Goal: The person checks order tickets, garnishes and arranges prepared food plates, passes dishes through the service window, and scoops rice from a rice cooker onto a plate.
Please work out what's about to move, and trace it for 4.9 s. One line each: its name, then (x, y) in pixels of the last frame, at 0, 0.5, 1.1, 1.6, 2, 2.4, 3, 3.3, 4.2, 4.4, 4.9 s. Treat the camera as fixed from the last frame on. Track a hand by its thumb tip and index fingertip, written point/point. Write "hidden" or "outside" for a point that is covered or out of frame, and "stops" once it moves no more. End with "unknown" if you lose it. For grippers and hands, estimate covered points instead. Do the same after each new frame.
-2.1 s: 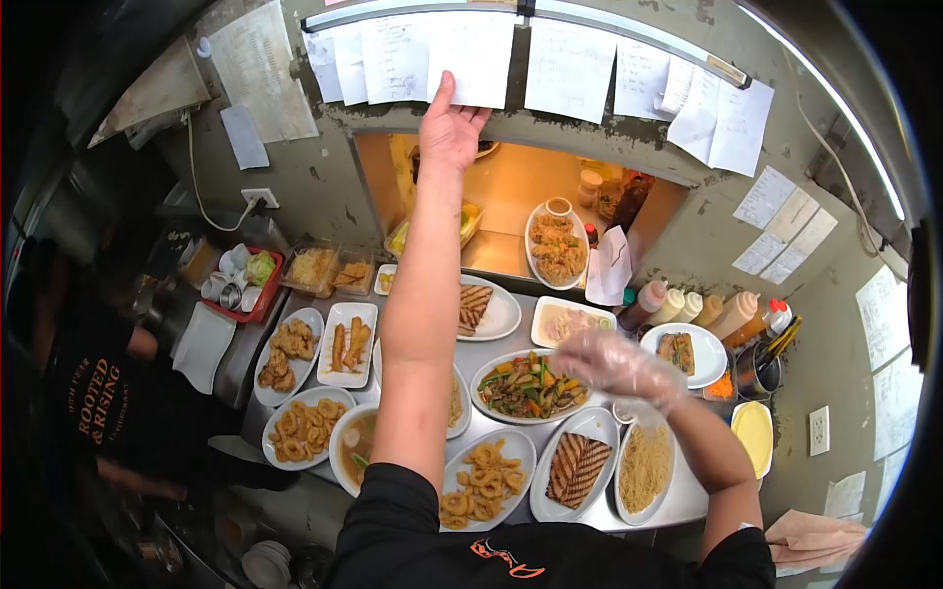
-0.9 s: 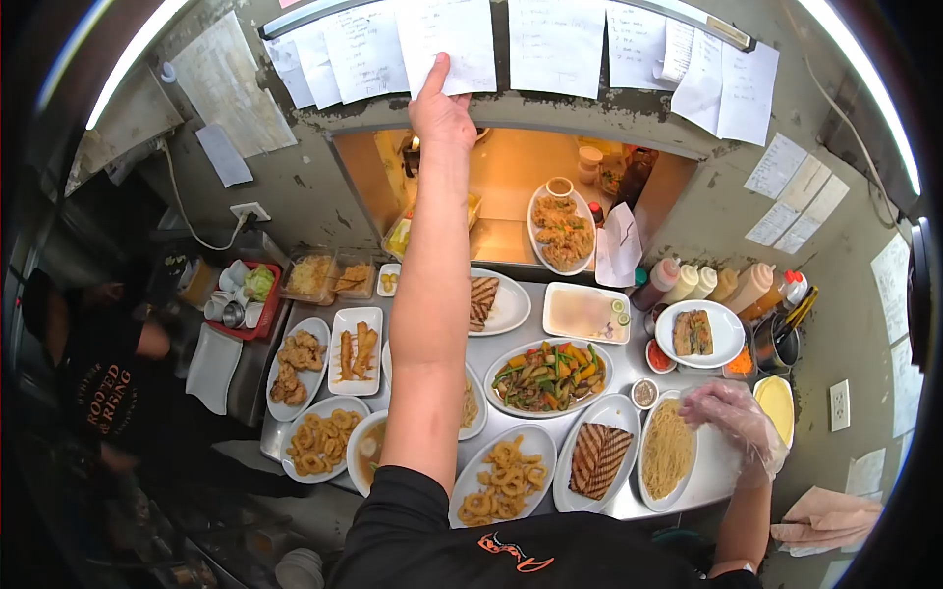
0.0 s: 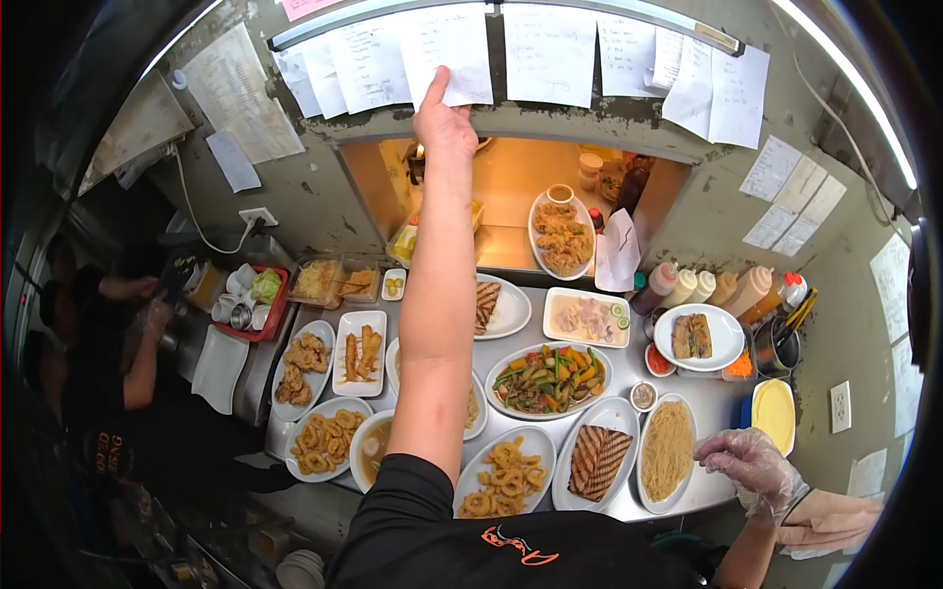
right hand: (713, 464)/(703, 457) (714, 470)/(704, 461) (712, 458)/(702, 451) (710, 456)/(699, 448) (709, 455)/(699, 446) (707, 453)/(698, 444) (706, 451)/(698, 443) (707, 451)/(696, 442) (698, 449)/(688, 439) stops

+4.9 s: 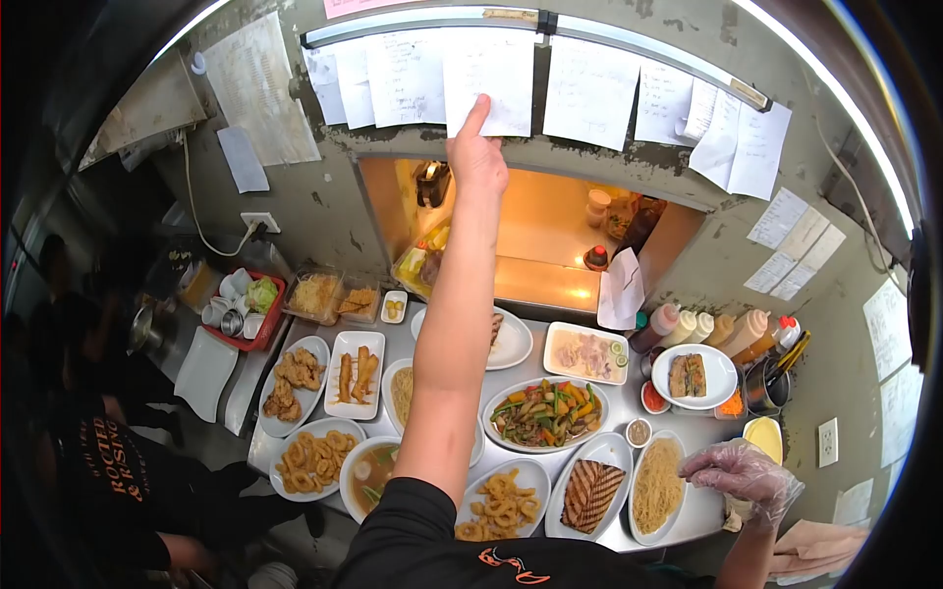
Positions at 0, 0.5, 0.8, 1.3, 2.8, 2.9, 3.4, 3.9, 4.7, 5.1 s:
white order ticket with faint writing: (488, 84) (488, 83) (487, 81) hidden (488, 80) (487, 81) (496, 103) hidden hidden hidden
right hand: (699, 481)/(688, 473) (706, 482)/(696, 473) (708, 481)/(697, 471) (709, 484)/(699, 477) (707, 484)/(698, 472) (708, 483)/(698, 472) (687, 433)/(685, 405) unknown

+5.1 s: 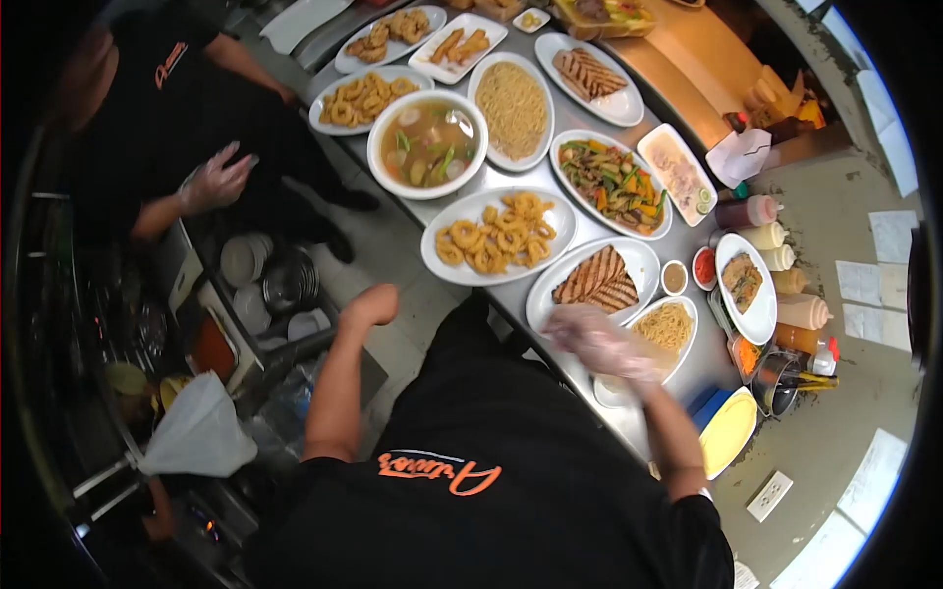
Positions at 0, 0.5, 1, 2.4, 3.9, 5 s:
empty round white plate: hidden hidden (423, 517) (363, 502) (723, 486) (676, 87)
left hand: (388, 305)/(390, 309) (342, 330)/(346, 332) (416, 311)/(422, 315) (406, 460)/(405, 449) (745, 451)/(732, 449) (426, 99)/(426, 99)
right hand: (551, 331)/(548, 332) (530, 425)/(529, 430) (377, 487)/(377, 486) (345, 503)/(342, 502) (646, 572)/(646, 574) (548, 119)/(544, 117)

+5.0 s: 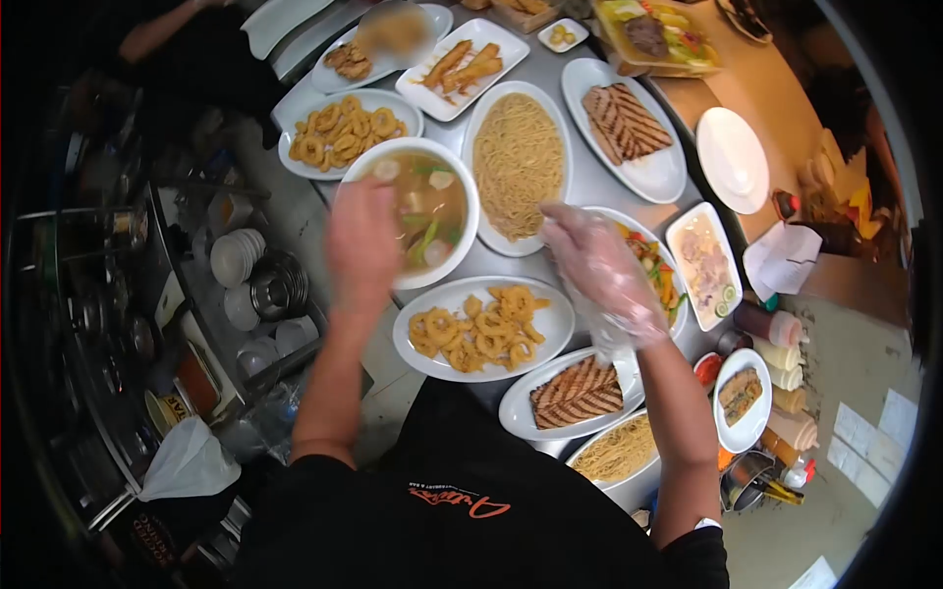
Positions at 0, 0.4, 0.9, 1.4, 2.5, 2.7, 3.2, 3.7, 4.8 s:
white bowl of soup: (414, 211) (404, 211) (421, 187) (614, 143) (744, 153) (746, 158) (738, 161) (761, 153) (761, 153)
left hand: (385, 195)/(388, 189) (330, 207)/(338, 217) (326, 180)/(336, 197) (544, 74)/(537, 100) (732, 93)/(718, 101) (728, 97)/(713, 100) unknown
right hand: (557, 227)/(554, 212) (473, 205)/(465, 201) (517, 188)/(511, 173) (713, 187)/(707, 168) (793, 197)/(786, 189) (790, 202)/(784, 193) (792, 198)/(776, 203) unknown

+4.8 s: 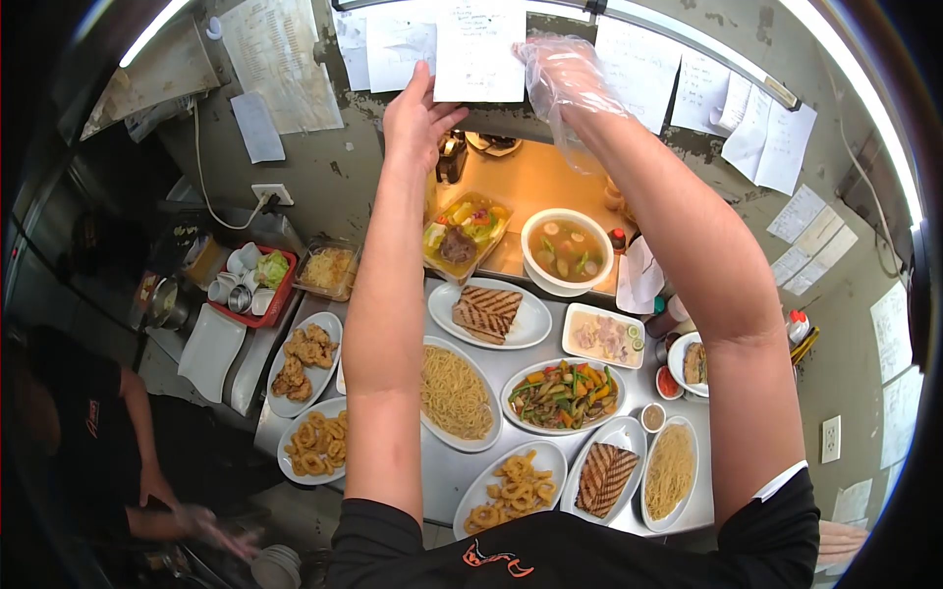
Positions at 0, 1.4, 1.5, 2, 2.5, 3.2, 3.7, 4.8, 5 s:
white order ticket with a handwritten list: (480, 50) (479, 48) (479, 48) (478, 49) (478, 49) (478, 49) (488, 85) hidden hidden
left hand: (428, 65)/(443, 73) (461, 69)/(454, 66) (460, 68)/(453, 65) (460, 67)/(452, 63) (462, 69)/(455, 65) (443, 72)/(450, 65) (461, 143)/(469, 123) outside/(603, 581) outside/(597, 585)
right hand: (522, 60)/(514, 54) (534, 47)/(527, 16) (525, 16)/(519, 23) (554, 66)/(510, 25) (556, 68)/(512, 24) (515, 54)/(533, 64) (521, 140)/(521, 123) (835, 393)/(835, 384) (832, 395)/(831, 388)

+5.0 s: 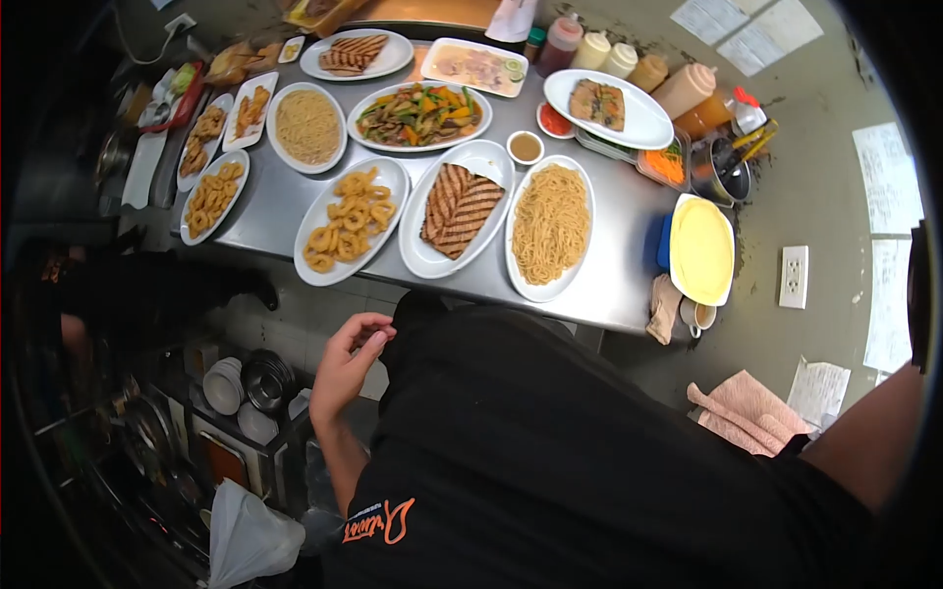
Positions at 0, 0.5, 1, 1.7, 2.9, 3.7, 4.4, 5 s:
oval plate of fried calamari rings: (351, 221) (351, 221) (351, 221) (351, 221) (393, 224) (423, 196) stops
oval plate of grilled sliced pork: (458, 208) (458, 208) (458, 208) (458, 208) (458, 208) (526, 224) hidden hidden
oval plate of noodles: (550, 225) (550, 225) (550, 225) (550, 225) (583, 247) (536, 255) hidden hidden
left hand: (384, 333)/(389, 321) (342, 337)/(347, 334) (380, 389)/(384, 391) (225, 300)/(225, 294) (353, 227)/(358, 214) (259, 68)/(274, 58) unknown
right hand: (785, 169)/(784, 161) (597, 143)/(590, 138) (329, 289)/(339, 297) (276, 318)/(280, 323) (608, 284)/(609, 292) (497, 146)/(503, 156) unknown

